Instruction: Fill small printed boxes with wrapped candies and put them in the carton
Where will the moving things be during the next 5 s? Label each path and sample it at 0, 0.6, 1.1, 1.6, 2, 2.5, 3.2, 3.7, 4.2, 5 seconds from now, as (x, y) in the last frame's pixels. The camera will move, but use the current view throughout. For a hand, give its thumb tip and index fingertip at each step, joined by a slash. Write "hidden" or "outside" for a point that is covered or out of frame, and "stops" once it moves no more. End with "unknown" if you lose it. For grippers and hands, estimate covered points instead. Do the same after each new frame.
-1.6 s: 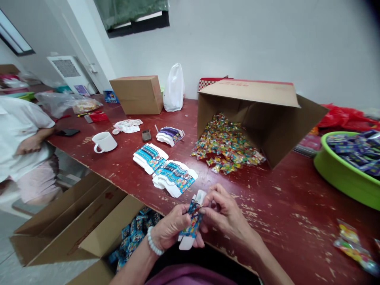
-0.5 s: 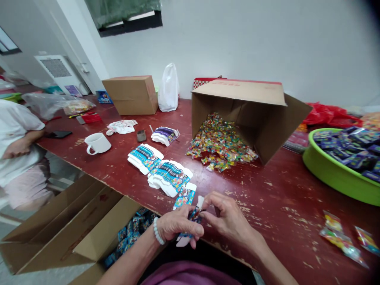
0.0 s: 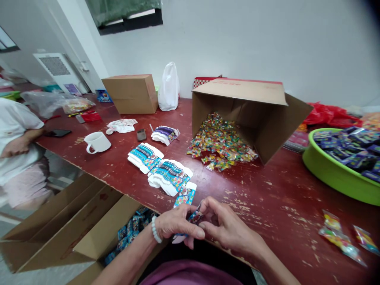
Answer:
small blue printed box: (189, 222) (195, 213) (196, 210) (197, 222) (196, 223) (194, 223) (194, 223) (186, 209) (187, 221) (201, 214)
colorful wrapped candy: hidden hidden hidden hidden hidden hidden hidden (218, 164) (218, 162) (212, 193)
left hand: (204, 239)/(207, 230) (211, 216)/(206, 214) (200, 210)/(192, 193) (200, 208)/(198, 204) (196, 199)/(201, 205) (194, 194)/(207, 199) (194, 196)/(203, 196) (175, 192)/(175, 187) (195, 224)/(197, 215) (213, 218)/(211, 208)
right hand: (204, 225)/(199, 220) (204, 203)/(204, 212) (202, 203)/(201, 195) (203, 203)/(204, 193) (203, 204)/(205, 208) (198, 206)/(201, 208) (196, 215)/(196, 207) (195, 206)/(196, 204) (218, 166)/(214, 162) (215, 189)/(215, 188)

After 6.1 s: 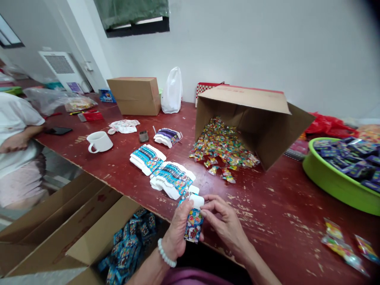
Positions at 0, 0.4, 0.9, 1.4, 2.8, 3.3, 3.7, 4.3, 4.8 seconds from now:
small blue printed box: (193, 223) (190, 223) (190, 223) (181, 221) hidden hidden hidden hidden hidden
small blue printed box: (189, 194) (189, 194) (189, 194) (189, 194) (187, 227) (185, 234) (180, 240) (183, 239) (187, 241)
left hand: (194, 199)/(199, 201) (190, 198)/(200, 197) (189, 197)/(201, 198) (181, 197)/(187, 192) (188, 230)/(186, 225) (191, 236)/(192, 228) (196, 252)/(198, 252) (202, 252)/(203, 238) (206, 258)/(203, 245)
right hand: (202, 210)/(199, 213) (197, 212)/(195, 215) (194, 205)/(196, 210) (183, 235)/(180, 203) (192, 222)/(191, 211) (191, 223)/(192, 220) (194, 228)/(192, 231) (195, 232)/(195, 237) (193, 238)/(194, 231)

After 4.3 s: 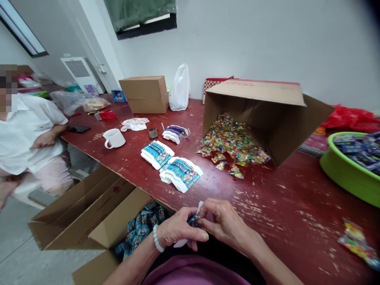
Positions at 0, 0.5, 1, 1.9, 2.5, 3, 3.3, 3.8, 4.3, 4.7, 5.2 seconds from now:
small blue printed box: (191, 224) (195, 226) (199, 211) (197, 221) (196, 222) (197, 218) (196, 217) (194, 217) (200, 215) (194, 219) (197, 217)
colorful wrapped candy: (238, 174) (238, 174) (238, 174) (238, 174) (238, 174) (238, 174) (238, 174) (238, 174) (236, 175) (238, 180) (236, 188)
left hand: (209, 238)/(210, 226) (212, 244)/(210, 233) (207, 215)/(204, 204) (198, 203)/(198, 203) (193, 196)/(208, 208) (196, 195)/(210, 216) (195, 197)/(209, 208) (193, 195)/(206, 200) (207, 211)/(204, 201) (197, 208)/(192, 199) (195, 225)/(199, 214)
right hand: (202, 221)/(202, 225) (201, 226)/(201, 219) (204, 198)/(200, 202) (200, 198)/(204, 207) (203, 200)/(203, 204) (202, 197)/(201, 201) (199, 197)/(200, 202) (200, 201)/(198, 206) (231, 177)/(232, 166) (245, 175)/(242, 173) (241, 185)/(242, 187)

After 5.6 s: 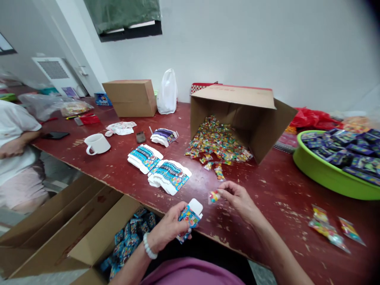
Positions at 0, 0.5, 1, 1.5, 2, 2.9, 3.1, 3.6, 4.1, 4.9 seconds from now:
small blue printed box: (189, 219) (192, 217) (183, 219) (179, 218) (178, 218) (181, 222) (183, 222) (180, 220) (143, 225) hidden
small blue printed box: (172, 174) (172, 174) (172, 174) (172, 174) (172, 174) (172, 174) (172, 174) (172, 174) (172, 174) (180, 200)
colorful wrapped candy: (214, 196) (200, 207) hidden hidden hidden hidden hidden hidden hidden hidden
left hand: (191, 227)/(195, 218) (196, 227)/(199, 214) (187, 202)/(193, 201) (178, 198)/(182, 197) (179, 198)/(183, 195) (182, 197)/(191, 196) (180, 196)/(195, 199) (181, 200)/(187, 195) (141, 211)/(146, 207) (169, 191)/(176, 188)
right hand: (218, 189)/(219, 192) (206, 201)/(204, 209) (199, 203)/(194, 201) (189, 209)/(185, 207) (186, 208)/(185, 199) (185, 209)/(184, 207) (184, 204)/(185, 206) (180, 241)/(178, 201) (173, 205)/(177, 180) (189, 182)/(192, 185)

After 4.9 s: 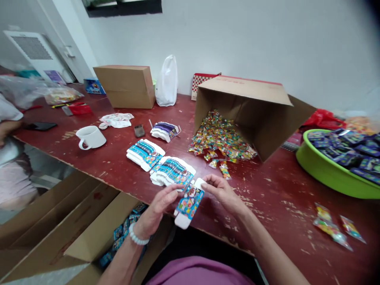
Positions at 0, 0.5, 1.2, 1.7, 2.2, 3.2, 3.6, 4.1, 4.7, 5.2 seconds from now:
small blue printed box: (190, 203) (194, 224) (204, 240) (198, 227) (197, 214) (202, 233) (200, 232) (204, 231) (203, 231) (196, 222)
left hand: (179, 193)/(184, 189) (197, 232)/(209, 230) (221, 259)/(218, 246) (214, 224)/(211, 229) (202, 217)/(183, 191) (202, 217)/(198, 210) (196, 206)/(211, 214) (199, 206)/(214, 233) (202, 206)/(208, 200) (200, 216)/(193, 201)
right hand: (200, 183)/(201, 185) (202, 210)/(199, 200) (222, 240)/(212, 226) (205, 217)/(202, 213) (204, 206)/(207, 190) (205, 210)/(205, 208) (209, 214)/(206, 218) (207, 209)/(208, 212) (206, 215)/(204, 217) (225, 177)/(227, 177)

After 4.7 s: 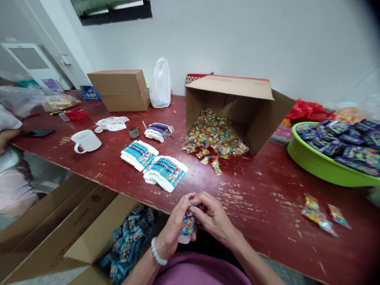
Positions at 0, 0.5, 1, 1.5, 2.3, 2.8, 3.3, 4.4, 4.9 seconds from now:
small blue printed box: (188, 222) (182, 215) (184, 204) (192, 218) (185, 220) (184, 222) (186, 220) (176, 216) hidden
colorful wrapped candy: (216, 166) (217, 171) (199, 204) hidden hidden hidden hidden hidden hidden
left hand: (187, 200)/(196, 195) (186, 209)/(182, 197) (183, 201)/(177, 193) (199, 225)/(202, 206) (185, 199)/(189, 203) (183, 196)/(195, 195) (181, 194)/(196, 201) (175, 195)/(181, 194) (124, 209)/(114, 202)
right hand: (192, 208)/(190, 210) (215, 172)/(217, 173) (202, 202)/(199, 201) (199, 202)/(196, 208) (194, 209)/(188, 210) (192, 210)/(187, 212) (188, 203)/(186, 204) (179, 229)/(173, 201) (210, 170)/(212, 160)

